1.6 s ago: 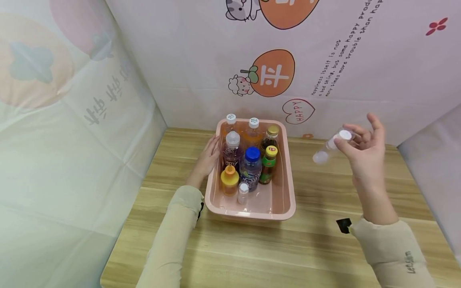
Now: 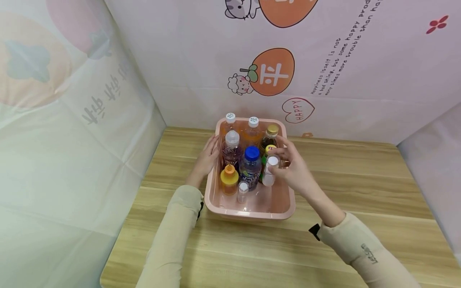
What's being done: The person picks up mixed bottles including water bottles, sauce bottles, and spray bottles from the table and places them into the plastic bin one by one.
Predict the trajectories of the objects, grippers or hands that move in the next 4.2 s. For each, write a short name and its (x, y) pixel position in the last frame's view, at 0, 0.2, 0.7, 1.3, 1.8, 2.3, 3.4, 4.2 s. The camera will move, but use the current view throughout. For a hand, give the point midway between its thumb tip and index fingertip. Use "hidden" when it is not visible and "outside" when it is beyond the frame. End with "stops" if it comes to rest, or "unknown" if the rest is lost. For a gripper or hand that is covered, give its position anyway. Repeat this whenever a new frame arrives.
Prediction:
small clear bottle with white cap: (270, 172) (267, 175) (262, 183) (257, 186) (258, 188) stops
right hand: (277, 152) (273, 156) (266, 168) (261, 173) (262, 180) (260, 186) stops

